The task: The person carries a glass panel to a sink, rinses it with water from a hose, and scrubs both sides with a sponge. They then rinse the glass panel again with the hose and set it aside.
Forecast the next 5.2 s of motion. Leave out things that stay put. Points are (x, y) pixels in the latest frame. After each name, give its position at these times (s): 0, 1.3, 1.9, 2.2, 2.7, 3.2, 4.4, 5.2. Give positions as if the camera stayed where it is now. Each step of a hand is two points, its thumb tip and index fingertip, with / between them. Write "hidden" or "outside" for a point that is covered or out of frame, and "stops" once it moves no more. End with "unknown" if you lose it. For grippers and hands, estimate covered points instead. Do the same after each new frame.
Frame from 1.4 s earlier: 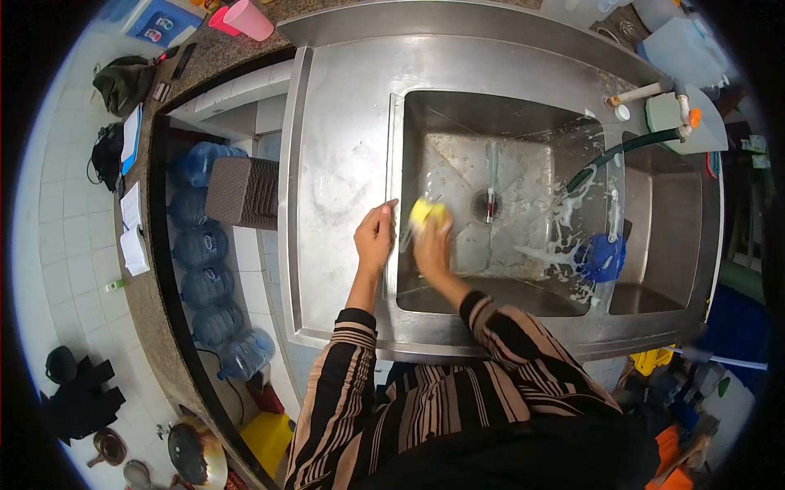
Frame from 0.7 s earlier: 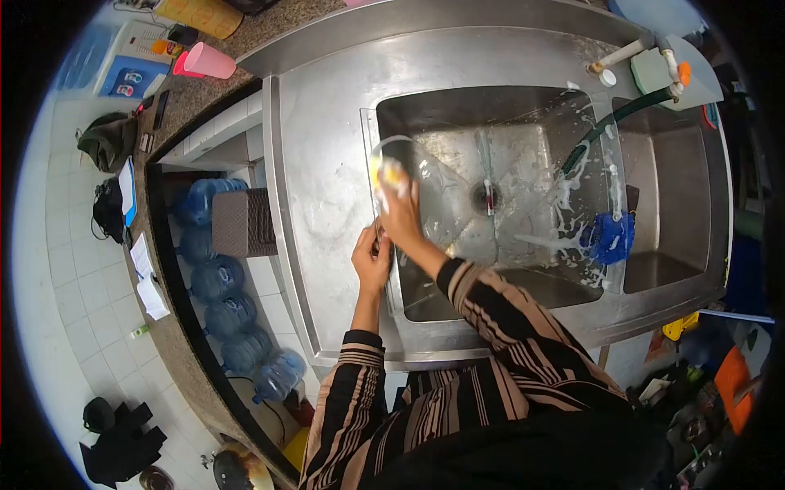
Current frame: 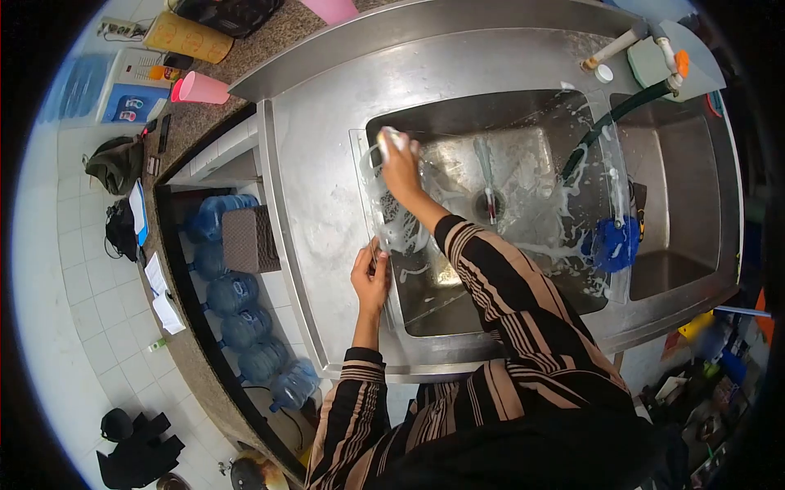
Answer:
yellow sponge: (391, 141) (459, 179) (477, 166) (469, 138) (399, 143) (480, 170) (381, 229) (402, 217)
left hand: (386, 252)/(377, 237) (385, 252)/(379, 239) (383, 252)/(378, 239) (383, 252)/(379, 239) (384, 251)/(381, 240) (384, 253)/(380, 239) (378, 251)/(380, 242) (352, 253)/(381, 239)
right hand: (390, 160)/(385, 132) (452, 189)/(460, 172) (468, 179)/(474, 161) (462, 151)/(467, 136) (403, 171)/(400, 146) (466, 175)/(478, 168) (386, 239)/(378, 221) (407, 235)/(402, 223)

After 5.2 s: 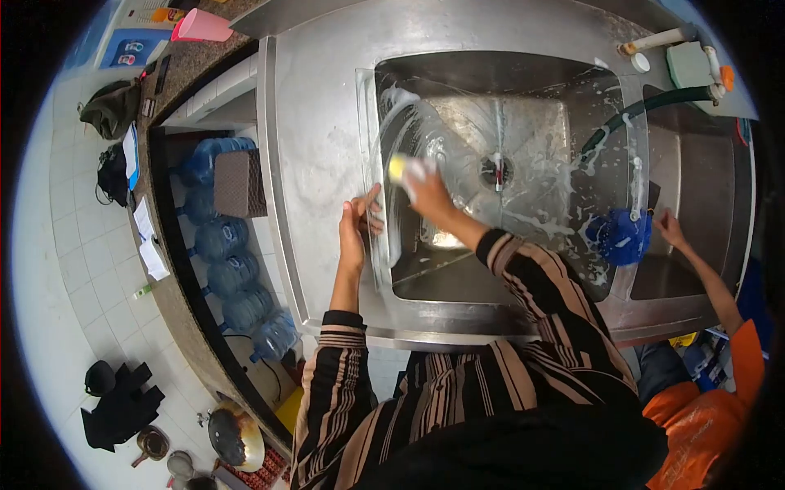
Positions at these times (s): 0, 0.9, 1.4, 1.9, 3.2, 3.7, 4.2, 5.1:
yellow sponge: (404, 169) (428, 237) (391, 207) (486, 155) (491, 202) (467, 211) (464, 230) (619, 214)
left hand: (343, 201)/(377, 189) (371, 201)/(379, 193) (376, 202)/(377, 187) (379, 202)/(380, 187) unknown
right hand: (406, 188)/(402, 175) (436, 243)/(427, 230) (402, 228)/(398, 202) (465, 156)/(466, 160) (490, 202)/(498, 197) (468, 222)/(466, 210) (460, 238)/(470, 221) (618, 220)/(631, 204)

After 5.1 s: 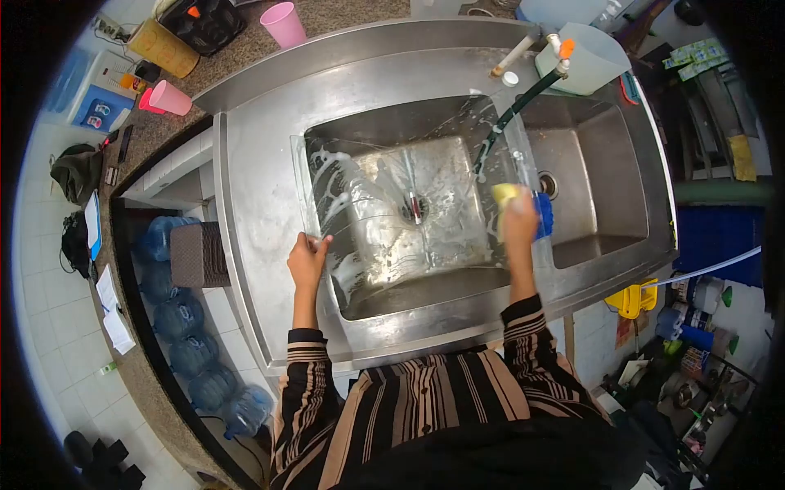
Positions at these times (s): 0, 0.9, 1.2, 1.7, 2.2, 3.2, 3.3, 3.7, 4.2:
yellow sponge: (508, 196) (539, 180) (554, 172) (580, 40) (545, 61) (385, 184) (391, 186) (398, 179) (396, 187)
clear glass panel: (348, 220) (396, 207) (421, 196) (422, 182) (423, 180) (422, 200) stops
left hand: (330, 239)/(312, 246) (385, 226)/(371, 202) (417, 221)/(403, 191) (426, 221)/(408, 195) (431, 220)/(412, 193) (426, 228)/(391, 209) (423, 228)/(377, 213) (423, 226)/(391, 200) (427, 225)/(407, 214)
right hand: (509, 200)/(516, 185) (526, 173)/(529, 180) (543, 171)/(541, 171) (578, 43)/(580, 40) (570, 49)/(571, 46) (398, 166)/(396, 155) (402, 178)/(398, 170) (423, 180)/(408, 162) (510, 187)/(525, 175)

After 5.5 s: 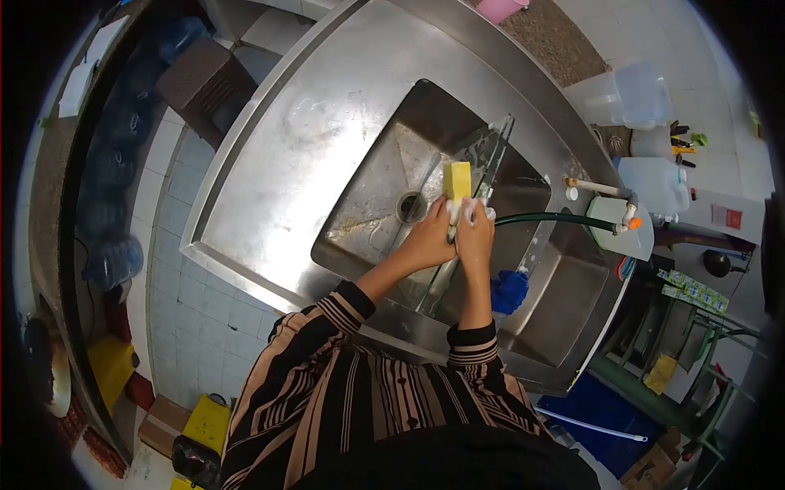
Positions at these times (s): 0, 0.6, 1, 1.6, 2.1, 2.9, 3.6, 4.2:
yellow sponge: (457, 183) (466, 169) (480, 157) (497, 177) (507, 161) (488, 137) (434, 162) (429, 176)
clear glass panel: (464, 217) (450, 212) (458, 212) (464, 209) (467, 213) (475, 211) (474, 201) (479, 205)
clear glass panel: (475, 220) (464, 214) (470, 212) (475, 209) (479, 214) (486, 213) (485, 203) (489, 209)
left hand: (460, 242)/(450, 202) (466, 175)/(461, 164) (472, 171)/(467, 162) (481, 192)/(492, 176) (496, 174)/(497, 158) (483, 149)/(481, 139) (438, 165)/(431, 162) (428, 181)/(425, 179)
right hand: (464, 205)/(468, 201) (461, 203)/(470, 197) (465, 208)/(478, 203) (478, 213)/(490, 207) (479, 217)/(489, 215) (484, 221)/(498, 213) (487, 228)/(493, 230) (490, 231)/(497, 233)

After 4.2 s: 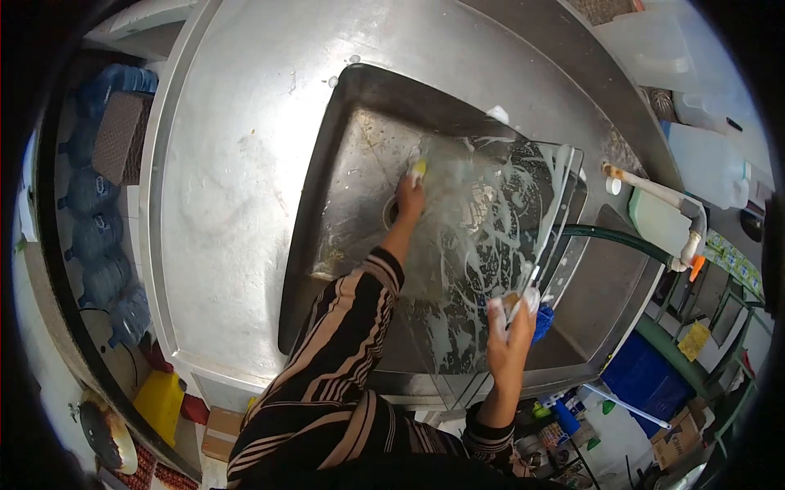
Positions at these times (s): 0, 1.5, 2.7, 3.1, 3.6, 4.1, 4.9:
yellow sponge: (418, 169) (426, 223) (686, 233) (700, 243) (720, 259) (743, 281) (406, 287)
clear glass panel: (481, 255) (474, 280) (535, 295) (540, 282) (545, 278) (521, 279) (434, 296)
clear glass panel: (497, 258) (492, 284) (538, 295) (539, 281) (544, 278) (527, 278) (454, 300)
left hand: (418, 178)/(414, 174) (427, 240)/(418, 224) (695, 234)/(696, 225) (657, 196)/(652, 183) (647, 202)/(640, 186) (746, 298)/(747, 260) (412, 290)/(394, 268)
right hand: (497, 301)/(508, 299) (506, 300)/(516, 292) (524, 310)/(527, 302) (529, 304)/(527, 304) (533, 302)/(533, 298) (505, 304)/(508, 292) (467, 303)/(486, 287)

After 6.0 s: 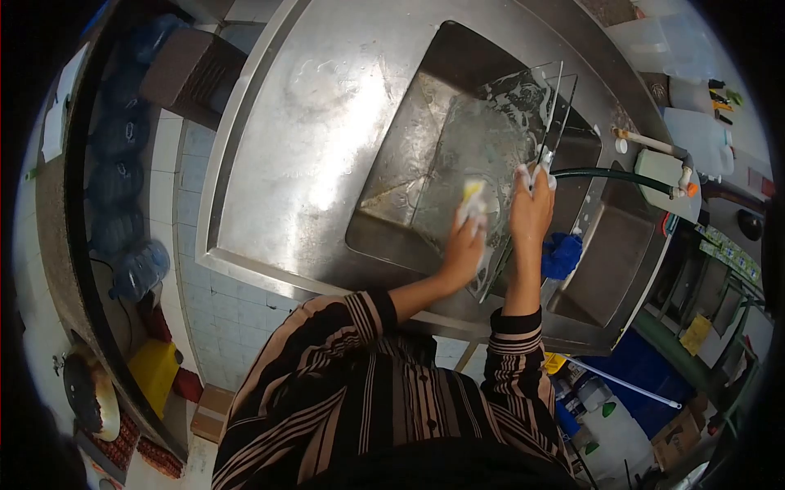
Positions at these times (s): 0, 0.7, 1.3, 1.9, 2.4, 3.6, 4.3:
yellow sponge: (472, 196) (463, 219) (427, 185) (426, 241) (492, 248) (525, 37) (622, 102)
clear glass panel: (491, 179) (489, 181) (507, 168) (512, 171) (512, 171) (520, 172) (519, 171)
clear glass panel: (505, 183) (504, 184) (521, 173) (526, 177) (528, 179) stops
left hand: (477, 232)/(474, 219) (473, 238)/(470, 220) (431, 189)/(426, 191) (437, 228)/(432, 227) (489, 279)/(492, 258) (535, 22)/(525, 34) (491, 211)/(485, 179)

